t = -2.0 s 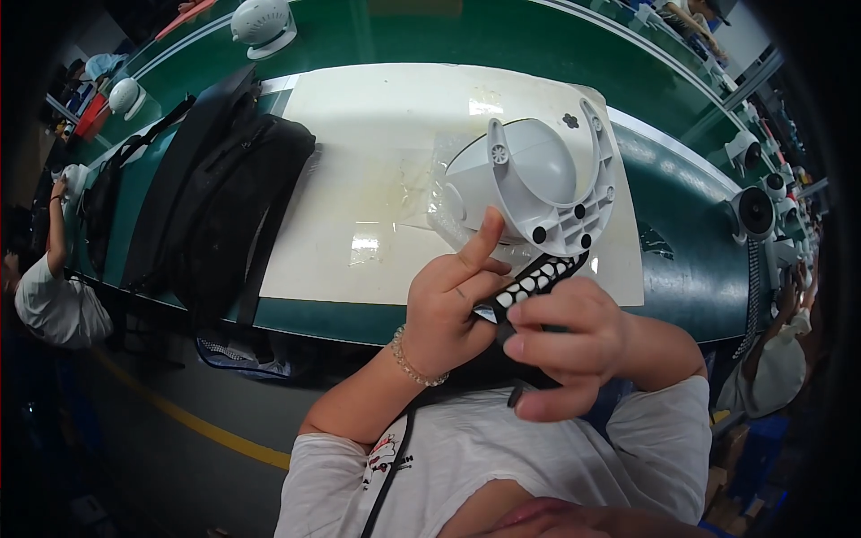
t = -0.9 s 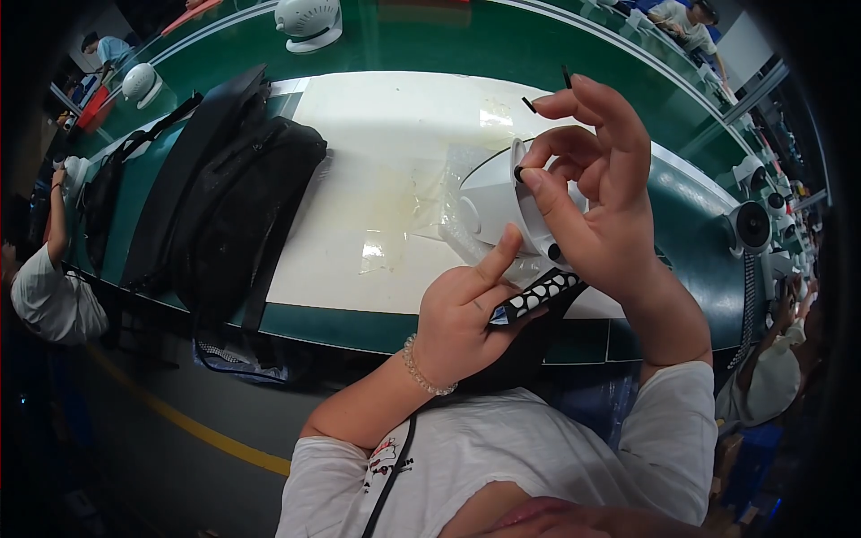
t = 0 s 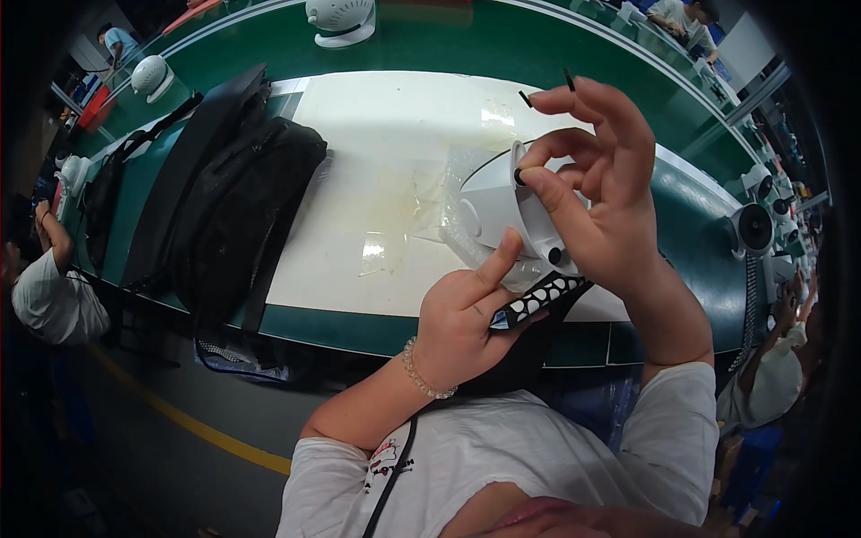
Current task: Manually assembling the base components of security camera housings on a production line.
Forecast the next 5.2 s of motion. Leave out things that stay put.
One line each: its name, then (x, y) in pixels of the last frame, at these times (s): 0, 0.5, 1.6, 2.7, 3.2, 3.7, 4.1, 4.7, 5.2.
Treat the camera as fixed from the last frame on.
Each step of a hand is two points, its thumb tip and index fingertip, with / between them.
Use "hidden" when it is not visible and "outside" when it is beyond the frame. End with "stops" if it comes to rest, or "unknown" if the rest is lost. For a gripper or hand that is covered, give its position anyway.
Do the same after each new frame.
black adhesive pad sheet: (534, 313) (536, 317) (522, 316) (520, 326) (526, 325) (534, 326) (533, 324) (516, 316) (504, 311)
white housing with curved base: (522, 207) (522, 207) (522, 207) (557, 198) (594, 46) (635, 73) stops
white housing with curved base: (340, 16) (340, 16) (340, 16) (340, 16) (340, 16) (340, 16) outside (579, 188) (554, 192)
left hand: (527, 313)/(516, 296) (525, 317)/(514, 298) (513, 310)/(498, 300) (509, 324)/(500, 307) (507, 340)/(512, 315) (504, 352)/(517, 320) (512, 345)/(514, 318) (509, 321)/(503, 293) (500, 317)/(487, 275)
right hand: (539, 178)/(567, 78) (631, 147)/(658, 91) (633, 210)/(633, 193) (603, 177)/(578, 168) (586, 91)/(589, 84) (496, 74)/(496, 67) (509, 56)/(520, 41) (606, 163)/(580, 162) (554, 315)/(560, 272)

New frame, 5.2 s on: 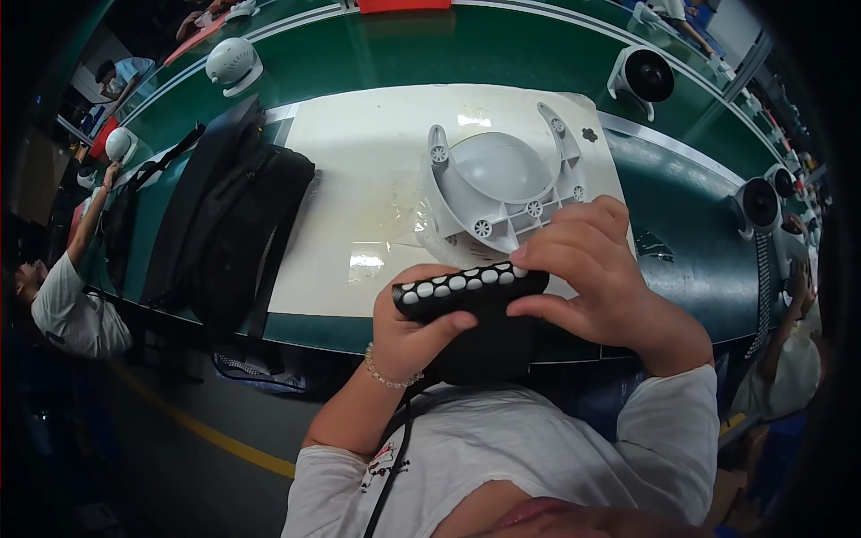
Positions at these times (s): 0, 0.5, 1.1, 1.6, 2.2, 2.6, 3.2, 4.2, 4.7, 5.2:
black adhesive pad sheet: (478, 307) (486, 318) (481, 317) (479, 308) (496, 309) (503, 309) stops
left hand: (474, 313)/(458, 273) (475, 314)/(460, 305) (472, 312)/(462, 301) (471, 303)/(459, 291) (484, 310)/(472, 296) (495, 304)/(486, 282) (493, 298)/(484, 282) (489, 297)/(478, 279) (492, 299)/(478, 284) (494, 308)/(482, 283)
right hand: (525, 308)/(518, 263) (556, 301)/(549, 268) (543, 297)/(535, 277) (540, 314)/(529, 313) (563, 233)/(591, 162) (551, 216)/(575, 122) (579, 248)/(630, 190) (577, 259)/(579, 226) (589, 206)/(581, 195) (552, 289)/(560, 255)

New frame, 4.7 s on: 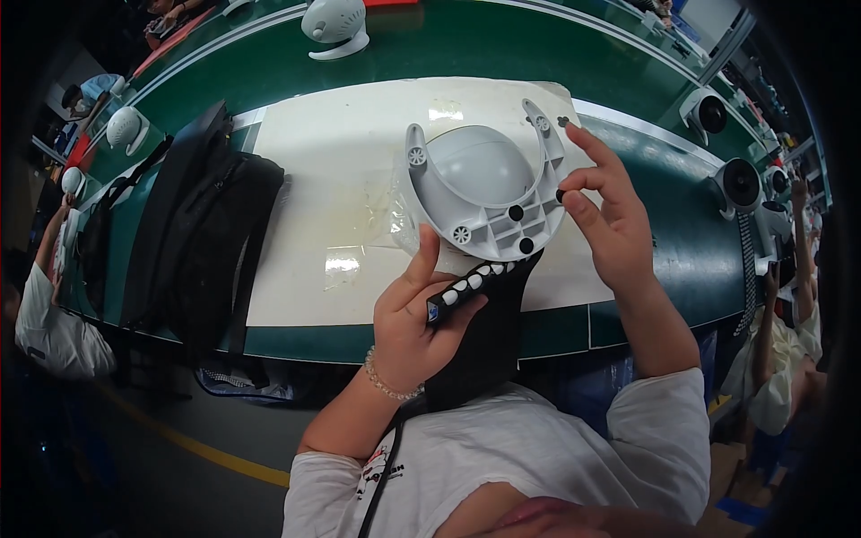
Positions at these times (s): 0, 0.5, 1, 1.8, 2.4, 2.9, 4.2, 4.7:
right hand: (569, 197)/(561, 186) (536, 286)/(543, 250) (514, 301)/(516, 301) (511, 295)/(530, 289) (479, 348)/(493, 383) (490, 248)/(516, 138) (435, 157)/(419, 58) (552, 126)/(580, 46)

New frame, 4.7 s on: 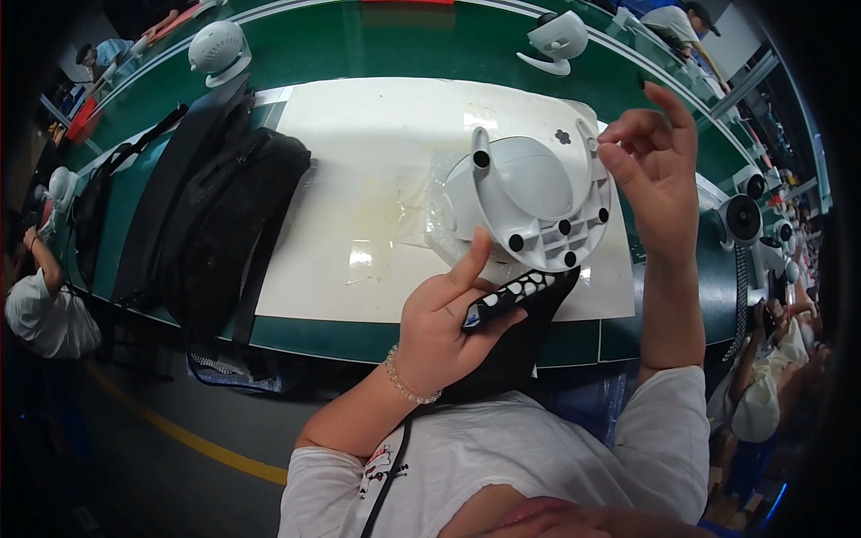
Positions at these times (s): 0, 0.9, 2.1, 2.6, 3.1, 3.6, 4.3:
black adhesive pad sheet: (522, 313) hidden (512, 341) (510, 334) (510, 321) (492, 320) (499, 314)
white housing with curved base: (556, 43) (556, 43) (556, 43) (640, 70) (572, 174) (521, 192) (521, 192)
right hand: (601, 150)/(635, 81) (605, 159)/(602, 147) (554, 78)/(554, 77) (621, 81)/(626, 82) (593, 132)/(566, 137) (551, 326)/(553, 284) (581, 310)/(593, 299)

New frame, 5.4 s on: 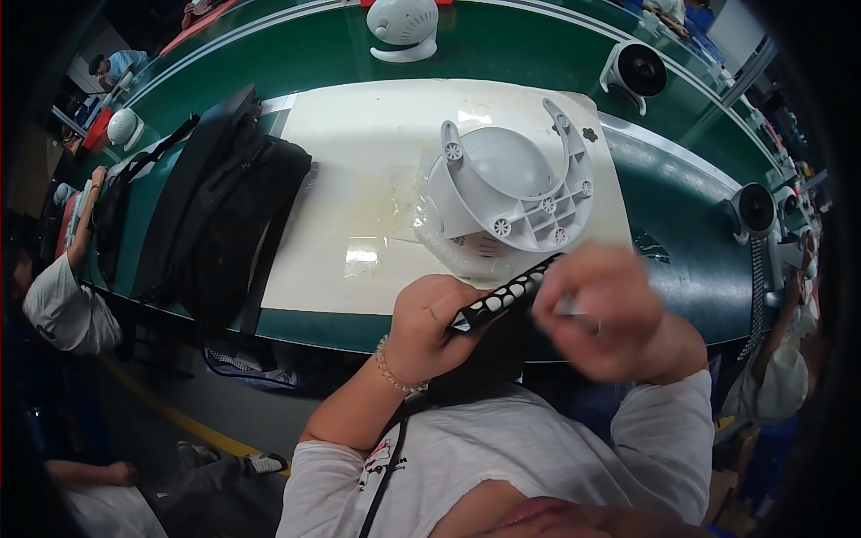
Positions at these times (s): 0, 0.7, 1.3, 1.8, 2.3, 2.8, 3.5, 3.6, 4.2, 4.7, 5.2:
left hand: (488, 318)/(495, 293) (491, 298)/(483, 277) (490, 299)/(483, 282) (490, 297)/(486, 280) (493, 299)/(493, 273) (495, 299)/(494, 273) (493, 301)/(484, 284) (490, 300)/(478, 285) (488, 304)/(482, 289) (495, 307)/(489, 282) (497, 307)/(488, 281)
right hand: (558, 315)/(563, 293) (573, 265)/(538, 248) (578, 245)/(595, 167) (586, 261)/(604, 214) (519, 244)/(522, 232) (527, 287)/(528, 230) (575, 252)/(562, 244) (569, 254)/(568, 240) (509, 308)/(506, 288) (513, 304)/(522, 301) (531, 314)/(548, 313)

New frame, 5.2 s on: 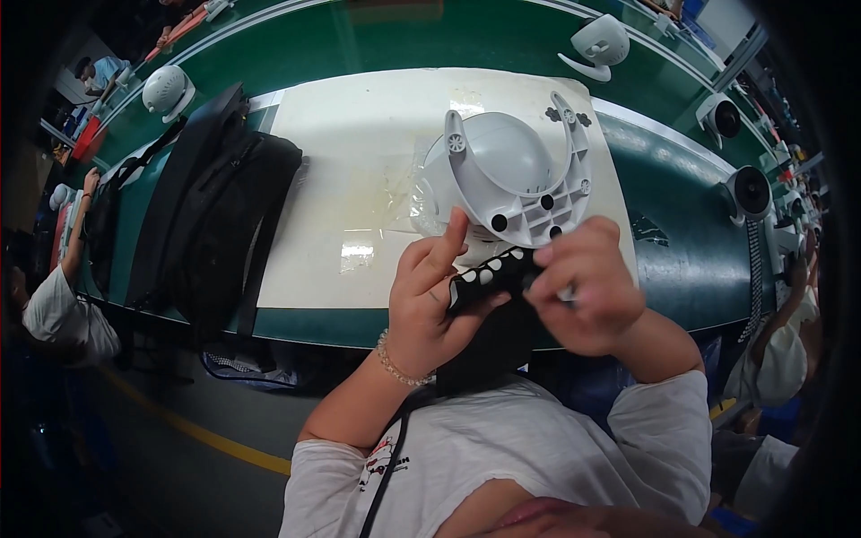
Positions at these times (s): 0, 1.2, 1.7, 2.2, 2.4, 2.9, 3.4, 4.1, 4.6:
black adhesive pad sheet: (494, 293) (505, 293) (502, 295) (501, 296) (501, 297) (503, 298) (503, 298) (511, 296) (413, 263)
white housing with curved base: (507, 172) (507, 172) (507, 172) (507, 172) (507, 172) (507, 172) (507, 172) (507, 172) (474, 49)
right hand: (532, 301)/(550, 299) (595, 192)/(624, 119) (600, 172)/(638, 106) (573, 118)/(590, 70) (579, 138)/(603, 87) (493, 145)/(500, 134) (472, 143)/(476, 135) (576, 99)/(560, 83) (519, 32)/(512, 40)

